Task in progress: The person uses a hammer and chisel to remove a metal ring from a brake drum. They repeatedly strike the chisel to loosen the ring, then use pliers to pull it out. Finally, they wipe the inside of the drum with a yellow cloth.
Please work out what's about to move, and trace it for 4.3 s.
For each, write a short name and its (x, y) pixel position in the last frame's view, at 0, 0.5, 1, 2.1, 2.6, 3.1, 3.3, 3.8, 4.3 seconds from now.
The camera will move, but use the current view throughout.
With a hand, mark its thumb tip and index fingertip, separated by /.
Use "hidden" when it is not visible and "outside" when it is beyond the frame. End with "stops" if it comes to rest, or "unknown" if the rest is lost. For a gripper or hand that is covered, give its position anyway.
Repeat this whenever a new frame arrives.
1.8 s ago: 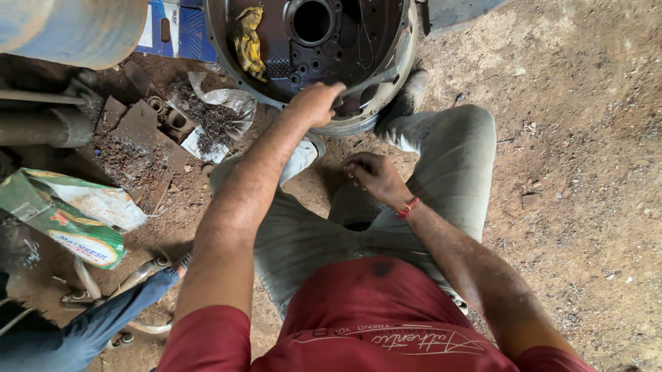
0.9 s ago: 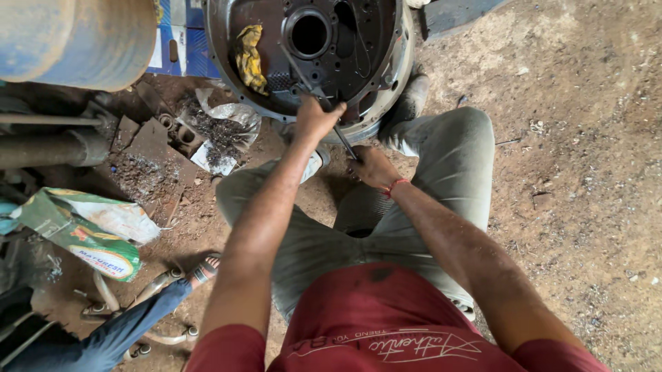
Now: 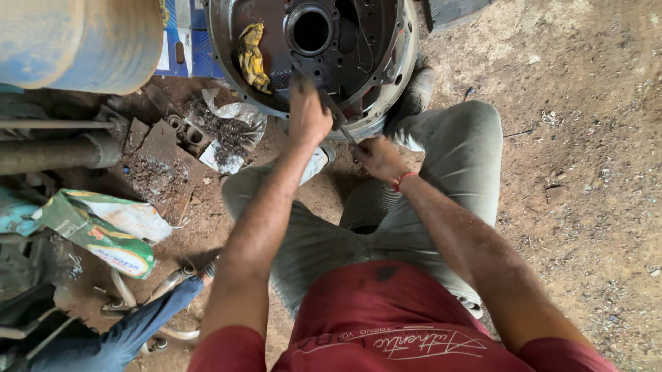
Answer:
left hand: (327, 104)/(312, 77) (324, 117)/(340, 108) (341, 117)/(315, 85) (339, 112)/(348, 98) (319, 96)/(311, 90) (323, 123)/(328, 113) (319, 143)/(317, 136) (324, 132)/(324, 111) (333, 135)/(335, 128)
right hand: (351, 144)/(358, 153) (400, 107)/(391, 106) (356, 139)/(353, 133) (437, 96)/(415, 97) (444, 89)/(421, 93) (437, 83)/(420, 99) (436, 83)/(420, 96) (426, 85)/(411, 97) (420, 87)/(405, 96)

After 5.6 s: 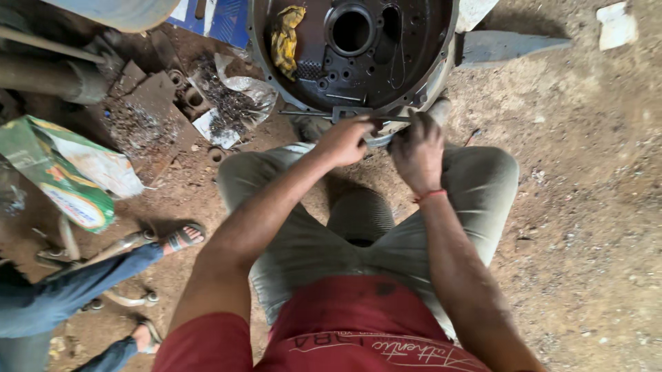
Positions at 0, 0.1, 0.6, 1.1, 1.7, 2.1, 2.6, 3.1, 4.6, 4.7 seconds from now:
metal tap wrench with tap: (351, 115) (350, 115) (361, 121) (357, 127) (374, 128) (375, 127) (366, 113) (371, 117) (375, 120) (376, 119)
left hand: (359, 145)/(366, 134) (344, 136)/(347, 130) (423, 170)/(412, 167) (337, 140)/(319, 152) (377, 127)/(380, 124) (318, 152)/(324, 147) (306, 59)/(317, 61) (392, 62)/(392, 60) (320, 118)/(327, 123) (330, 113)/(336, 117)
right hand: (402, 135)/(415, 113) (393, 143)/(407, 115) (336, 208)/(333, 196) (374, 131)/(390, 115) (322, 190)/(325, 193) (413, 117)/(420, 107) (393, 142)/(402, 136) (346, 165)/(358, 149) (419, 135)/(433, 137) (410, 140)/(421, 140)

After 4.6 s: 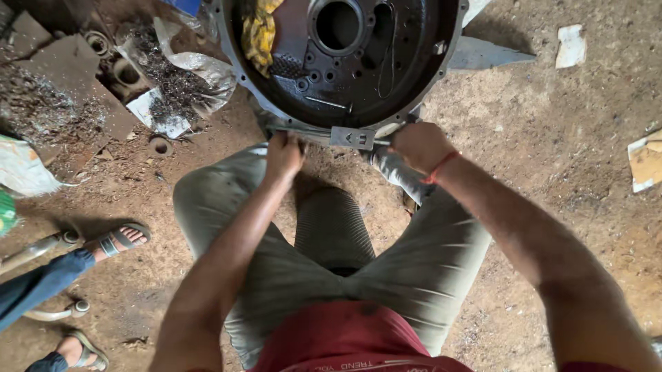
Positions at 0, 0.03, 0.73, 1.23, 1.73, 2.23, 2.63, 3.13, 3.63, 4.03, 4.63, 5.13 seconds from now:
metal tap wrench with tap: (352, 137) (353, 137) (343, 140) (355, 143) (349, 131) (352, 150) (358, 158) (353, 148) (365, 146) (359, 139) (363, 166) (356, 163)
left hand: (292, 128)/(299, 134) (303, 124)/(309, 129) (294, 149)/(305, 159) (394, 131)/(403, 121) (310, 144)/(315, 158) (343, 110)/(341, 111) (373, 148)/(372, 149) (296, 161)/(306, 168) (417, 119)/(414, 122) (315, 170)/(327, 174) (314, 129)/(309, 142) (374, 116)/(374, 116)
right hand: (396, 158)/(409, 160) (386, 163)/(396, 163) (396, 149)/(407, 146) (305, 187)/(302, 194) (392, 132)/(400, 124) (357, 195)/(355, 191) (342, 184)/(340, 175) (407, 138)/(410, 140) (326, 199)/(321, 205) (397, 132)/(403, 109) (407, 195)/(400, 199) (349, 191)/(344, 189)

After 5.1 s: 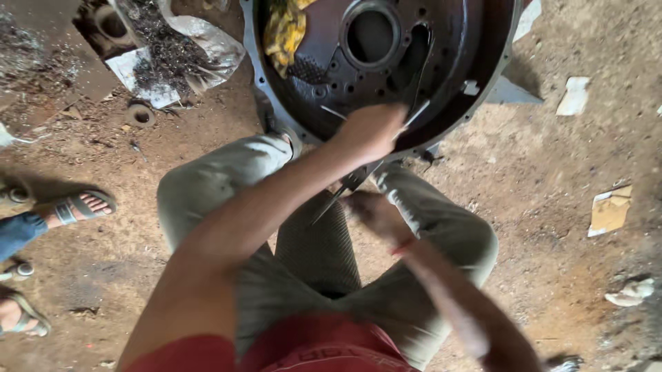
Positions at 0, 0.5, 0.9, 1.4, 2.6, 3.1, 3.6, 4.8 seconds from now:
metal tap wrench with tap: (360, 174) (366, 164) (376, 172) (373, 159) (355, 163) (353, 165) (357, 175) (382, 159)
left hand: (389, 127)/(389, 127) (345, 190)/(341, 206) (353, 196)/(348, 209) (337, 180)/(325, 185) (248, 114)/(263, 129) (256, 107)/(264, 123) (301, 82)/(298, 96) (355, 173)/(351, 202)
right hand: (346, 202)/(342, 198) (406, 129)/(393, 119) (416, 134)/(410, 126) (427, 148)/(419, 130) (415, 178)/(419, 165) (427, 196)/(424, 192) (415, 222)/(402, 222) (424, 125)/(414, 112)

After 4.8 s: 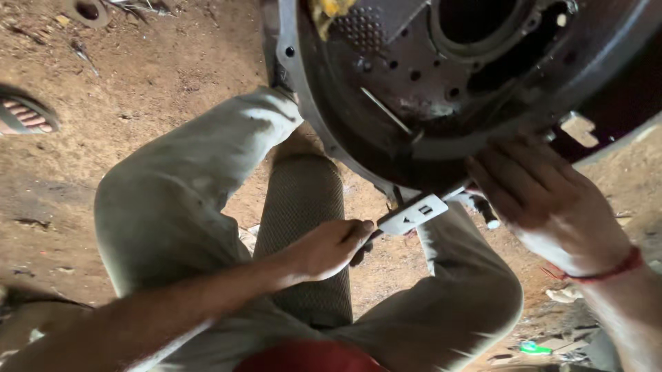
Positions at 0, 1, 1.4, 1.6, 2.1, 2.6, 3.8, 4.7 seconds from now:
metal tap wrench with tap: (412, 214) (407, 214) (379, 184) (364, 182) (375, 200) (378, 214) (368, 210) (377, 228)
left hand: (372, 222)/(361, 253) (375, 230)/(360, 241) (416, 172)/(437, 146) (376, 164)/(400, 131) (399, 165)/(410, 133) (401, 141)/(410, 134) (326, 188)/(309, 164) (319, 249)/(297, 260)
right hand: (482, 183)/(472, 164) (473, 187)/(471, 171) (333, 231)/(324, 217) (326, 230)/(315, 226) (339, 237)/(326, 246) (346, 255)/(342, 267) (399, 235)/(415, 224) (490, 168)/(477, 156)

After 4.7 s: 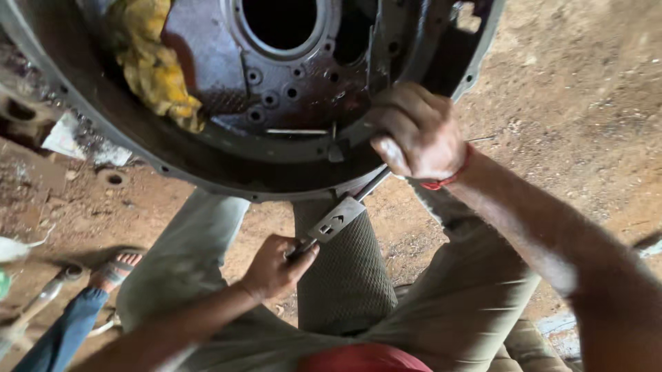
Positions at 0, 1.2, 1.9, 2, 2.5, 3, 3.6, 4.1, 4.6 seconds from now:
metal tap wrench with tap: (336, 219) (342, 221) (349, 197) (343, 180) (330, 212) (334, 191) (345, 217) (329, 174) (344, 175)
left hand: (313, 253)/(300, 269) (312, 236)/(297, 220) (361, 236)/(359, 231) (355, 215)/(349, 196) (294, 234)/(279, 211) (359, 243)/(357, 238) (358, 237)/(348, 207) (311, 200)/(303, 181) (355, 225)/(353, 229)
right hand: (379, 129)/(379, 119) (383, 212)/(387, 203) (257, 163)/(246, 132) (340, 168)/(346, 146) (360, 199)/(370, 183) (219, 227)/(195, 218) (316, 155)/(322, 134) (358, 179)/(343, 184) (312, 132)/(319, 138)

